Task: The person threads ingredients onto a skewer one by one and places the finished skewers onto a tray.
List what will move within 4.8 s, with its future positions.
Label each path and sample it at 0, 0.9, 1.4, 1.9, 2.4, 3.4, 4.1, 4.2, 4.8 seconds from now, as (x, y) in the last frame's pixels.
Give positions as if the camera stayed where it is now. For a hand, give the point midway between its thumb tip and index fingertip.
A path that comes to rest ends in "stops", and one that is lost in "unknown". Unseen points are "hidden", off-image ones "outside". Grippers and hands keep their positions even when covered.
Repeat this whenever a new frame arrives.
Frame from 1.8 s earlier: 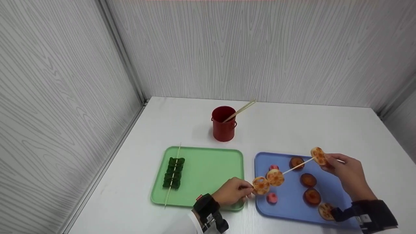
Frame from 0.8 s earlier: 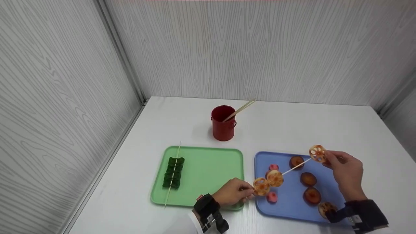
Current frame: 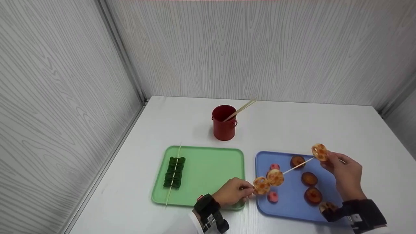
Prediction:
lotus root slice: (320, 152) (314, 155) (314, 154) (306, 156) (293, 161) (286, 164) (290, 168) stops
right hand: (325, 149) (318, 151) (318, 151) (310, 153) (295, 157) (289, 159) (318, 167) (320, 173) (320, 201)

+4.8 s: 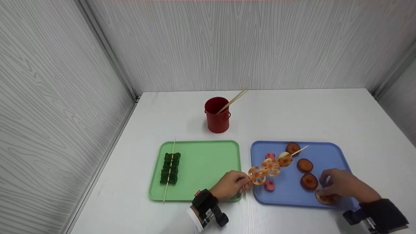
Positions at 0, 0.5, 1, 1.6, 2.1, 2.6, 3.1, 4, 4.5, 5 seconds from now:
bamboo skewer: (277, 164) (277, 164) (276, 163) (279, 164) (279, 165) (278, 165) (278, 163) (278, 164) (276, 164) (265, 162)
lotus root slice: (257, 176) (257, 176) (256, 175) (257, 177) (256, 177) (256, 177) (257, 175) (257, 176) (255, 176) (246, 173)
lotus root slice: (271, 168) (271, 168) (270, 167) (271, 169) (271, 169) (271, 169) (271, 167) (271, 168) (269, 168) (260, 164)
lotus root slice: (285, 159) (285, 160) (283, 159) (286, 161) (285, 161) (284, 161) (284, 158) (285, 161) (283, 161) (272, 156)
lotus root slice: (326, 196) (327, 196) (324, 170) (322, 144) (315, 145) (309, 147) (296, 151) (298, 153) (295, 152) (284, 149)
left hand: (247, 180) (247, 181) (247, 180) (246, 181) (246, 181) (246, 181) (247, 181) (247, 180) (246, 180) (237, 178)
right hand: (316, 186) (319, 189) (317, 163) (324, 138) (318, 140) (311, 142) (299, 146) (287, 150) (284, 149) (290, 146)

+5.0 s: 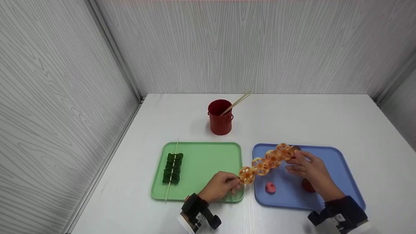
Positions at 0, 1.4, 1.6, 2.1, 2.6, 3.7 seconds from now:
bamboo skewer: (266, 164) (195, 164) (191, 168) (192, 171) (190, 172) hidden
lotus root slice: (247, 175) (191, 175) (187, 178) (190, 180) (188, 184) hidden
lotus root slice: (261, 166) (195, 160) (191, 164) (192, 168) (191, 170) hidden
lotus root slice: (273, 159) (199, 150) (195, 155) (195, 157) (193, 159) hidden
lotus root slice: (285, 152) (201, 140) (197, 146) stops
left hand: (238, 180) (190, 183) (186, 185) (188, 187) (185, 191) (212, 152)
right hand: (291, 149) (278, 200) stops

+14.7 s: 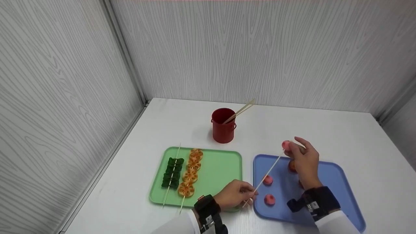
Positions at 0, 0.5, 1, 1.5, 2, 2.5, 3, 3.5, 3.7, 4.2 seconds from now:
bamboo skewer: (263, 181) (261, 177) (259, 176) (255, 176) (253, 175) (252, 175) stops
pink meatball: (287, 146) (277, 149) (268, 156) (261, 162) (256, 168) (254, 172) (254, 172) (253, 172) stops
left hand: (253, 191) (254, 186) (254, 184) (253, 180) (251, 178) (251, 178) stops
right hand: (289, 137) (277, 143) (268, 149) (260, 156) (255, 160) (253, 165) (252, 164) (264, 161) (267, 162) (262, 174)

